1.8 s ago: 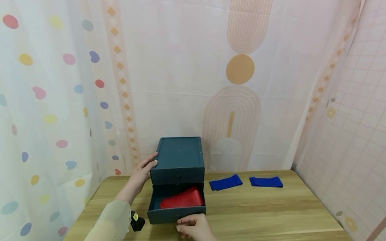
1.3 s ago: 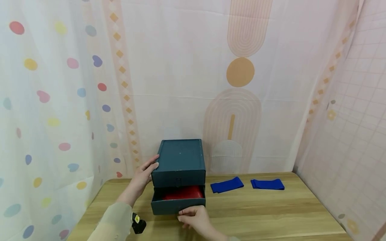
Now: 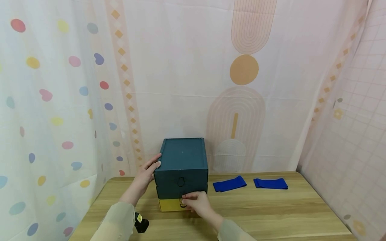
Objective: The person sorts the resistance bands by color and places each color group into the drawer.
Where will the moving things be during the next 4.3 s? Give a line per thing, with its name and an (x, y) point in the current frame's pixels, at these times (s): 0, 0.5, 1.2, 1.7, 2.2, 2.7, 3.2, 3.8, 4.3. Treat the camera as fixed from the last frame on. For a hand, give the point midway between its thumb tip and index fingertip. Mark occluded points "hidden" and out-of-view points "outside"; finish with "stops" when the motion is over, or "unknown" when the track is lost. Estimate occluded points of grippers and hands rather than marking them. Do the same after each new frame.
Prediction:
yellow drawer: (180, 205) (180, 205) (180, 205) (180, 205) (183, 204) (183, 205) (182, 208) (183, 214) (182, 218)
right hand: (173, 197) (174, 200) (176, 207) (176, 205) (176, 207) (176, 208) (175, 215) (176, 229) (176, 236)

